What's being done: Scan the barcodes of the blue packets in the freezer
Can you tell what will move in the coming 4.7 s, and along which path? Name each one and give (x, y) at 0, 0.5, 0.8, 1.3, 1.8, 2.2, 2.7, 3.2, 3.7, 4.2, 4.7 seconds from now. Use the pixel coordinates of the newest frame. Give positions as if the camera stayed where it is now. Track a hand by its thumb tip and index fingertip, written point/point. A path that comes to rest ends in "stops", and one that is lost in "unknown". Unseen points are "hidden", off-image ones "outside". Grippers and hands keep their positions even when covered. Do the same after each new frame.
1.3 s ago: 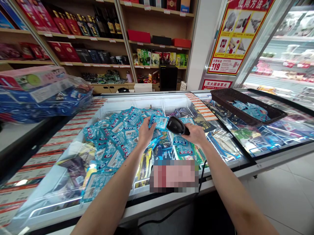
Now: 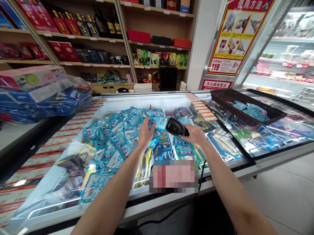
black barcode scanner: (176, 128) (184, 120) (184, 119) (183, 120) (183, 120) (183, 121) (180, 123) (176, 126) stops
blue packet: (180, 140) (180, 140) (180, 140) (180, 140) (180, 136) (174, 131) (157, 120) (160, 120) stops
left hand: (156, 123)/(154, 119) (145, 122)/(138, 113) (151, 125)/(154, 123) (165, 129)/(161, 128) (180, 140)/(173, 136) (173, 137)/(168, 126) (153, 124)/(154, 120) (156, 123)/(155, 116) stops
right hand: (182, 135)/(183, 128) (187, 128)/(191, 123) (188, 127)/(191, 123) (187, 128)/(191, 124) (187, 128)/(190, 124) (186, 129)/(190, 123) (184, 131)/(187, 124) (182, 134)/(183, 127) stops

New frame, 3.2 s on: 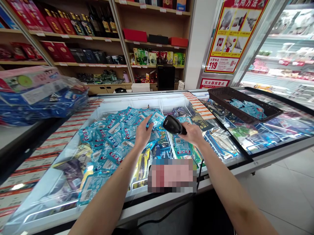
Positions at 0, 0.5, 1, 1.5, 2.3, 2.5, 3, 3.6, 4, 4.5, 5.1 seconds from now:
black barcode scanner: (173, 125) (172, 127) (172, 127) (172, 127) (180, 121) (180, 121) (180, 121) (180, 121) (177, 123) (174, 127) (173, 128)
blue packet: (156, 120) (156, 121) (156, 121) (156, 121) (151, 123) hidden hidden hidden hidden hidden hidden
blue packet: (182, 146) (182, 146) (182, 146) (182, 146) (182, 146) (182, 146) (182, 145) (168, 129) (158, 126) stops
left hand: (153, 123)/(152, 115) (154, 124)/(152, 117) (154, 124)/(152, 117) (154, 124)/(153, 117) (154, 126)/(156, 122) (167, 132)/(163, 134) (183, 147)/(175, 138) (165, 129)/(166, 122) (156, 125)/(156, 118) stops
right hand: (180, 133)/(180, 126) (178, 134)/(179, 127) (178, 134)/(179, 127) (178, 134)/(179, 127) (183, 129)/(187, 123) (184, 129)/(187, 122) (183, 129)/(186, 123) (184, 129)/(187, 122) (183, 131)/(184, 125) (180, 134)/(181, 127) (180, 135)/(180, 129)

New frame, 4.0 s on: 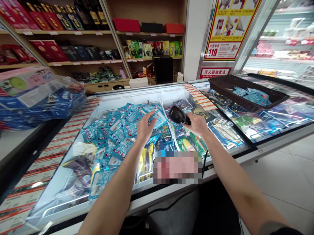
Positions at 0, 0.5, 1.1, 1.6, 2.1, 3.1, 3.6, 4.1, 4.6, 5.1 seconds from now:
black barcode scanner: (178, 116) (175, 120) (174, 121) (174, 121) (180, 113) (181, 112) (181, 112) (178, 114) (176, 118) (177, 115)
blue packet: (158, 119) (157, 120) (157, 119) (157, 119) (149, 115) hidden hidden hidden hidden hidden
blue packet: hidden hidden hidden hidden hidden (171, 127) (169, 125) (162, 115) stops
left hand: (156, 119)/(156, 112) (157, 119)/(157, 113) (157, 119)/(157, 113) (157, 120)/(157, 113) (147, 117)/(147, 111) (176, 134)/(172, 121) (172, 128)/(166, 122) (159, 120)/(157, 115) stops
right hand: (184, 123)/(185, 117) (181, 127)/(182, 120) (181, 128)/(182, 122) (181, 128)/(180, 122) (184, 122)/(187, 115) (186, 120)/(189, 114) (185, 120)/(188, 114) (183, 122)/(186, 116) stops

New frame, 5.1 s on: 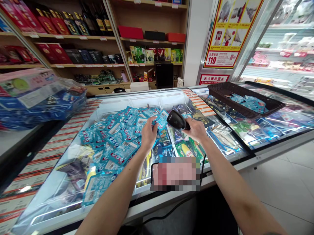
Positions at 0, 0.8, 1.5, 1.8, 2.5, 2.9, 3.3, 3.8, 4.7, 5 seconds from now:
black barcode scanner: (177, 120) (192, 110) (189, 111) (185, 113) (179, 118) (177, 121) (176, 122) (176, 122) (184, 114) (186, 112)
blue packet: (162, 119) (153, 115) hidden hidden hidden hidden hidden hidden hidden hidden
blue packet: hidden (186, 127) (178, 128) (177, 129) (163, 119) (161, 118) (161, 118) (161, 118) (141, 114) hidden
left hand: (159, 124)/(157, 118) (163, 127)/(167, 119) (175, 132)/(171, 132) (174, 134)/(170, 128) (159, 122)/(155, 118) (158, 121)/(153, 117) (158, 121)/(153, 117) (157, 122)/(153, 117) (143, 119)/(132, 110) (155, 124)/(157, 119)
right hand: (183, 129)/(184, 122) (193, 118)/(198, 114) (189, 119)/(195, 117) (188, 121)/(192, 118) (184, 126)/(186, 121) (183, 129)/(184, 123) (183, 130)/(183, 122) (183, 129)/(184, 123) (187, 122)/(191, 117) (189, 121)/(193, 117)

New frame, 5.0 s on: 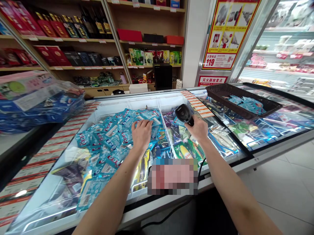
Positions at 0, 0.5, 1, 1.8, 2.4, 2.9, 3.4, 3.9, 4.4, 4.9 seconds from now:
black barcode scanner: (184, 114) (186, 113) (187, 113) (185, 113) (182, 116) (177, 120) (174, 123) stops
blue packet: hidden hidden hidden (173, 126) (166, 123) (152, 117) stops
left hand: (152, 126)/(155, 121) (153, 126)/(150, 118) (160, 126)/(160, 119) (171, 129)/(169, 126) (167, 127)/(162, 120) (150, 120)/(146, 116) (151, 122)/(147, 115) (152, 121)/(149, 116) stops
right hand: (186, 123)/(191, 119) (187, 122)/(192, 118) (188, 120)/(193, 117) (187, 121)/(191, 118) (185, 124)/(188, 121) (181, 129)/(183, 123) (180, 131)/(180, 124) stops

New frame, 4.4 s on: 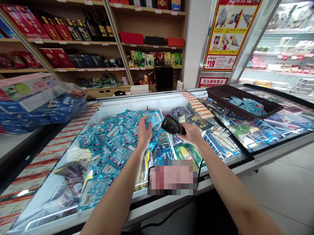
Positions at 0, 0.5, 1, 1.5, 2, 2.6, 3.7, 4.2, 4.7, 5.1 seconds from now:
black barcode scanner: (172, 125) (172, 125) (183, 120) (182, 124) (179, 124) (179, 124) (179, 124) (179, 124) (163, 126) (129, 131)
blue packet: (155, 120) (155, 120) (148, 119) hidden hidden hidden hidden hidden hidden hidden
left hand: (151, 123)/(150, 117) (152, 123)/(151, 118) (147, 123)/(146, 115) (148, 125)/(146, 119) (156, 125)/(146, 109) (133, 112)/(147, 139) (138, 163)/(132, 147) (140, 145)/(130, 132) (140, 139)/(130, 128) (140, 131)/(141, 130)
right hand: (178, 133)/(179, 127) (178, 133)/(180, 127) (183, 128)/(188, 122) (184, 133)/(187, 125) (180, 125)/(190, 105) (192, 106)/(179, 133) (185, 139)/(191, 126) (179, 135)/(183, 124) (167, 137)/(172, 126) (148, 134)/(144, 136)

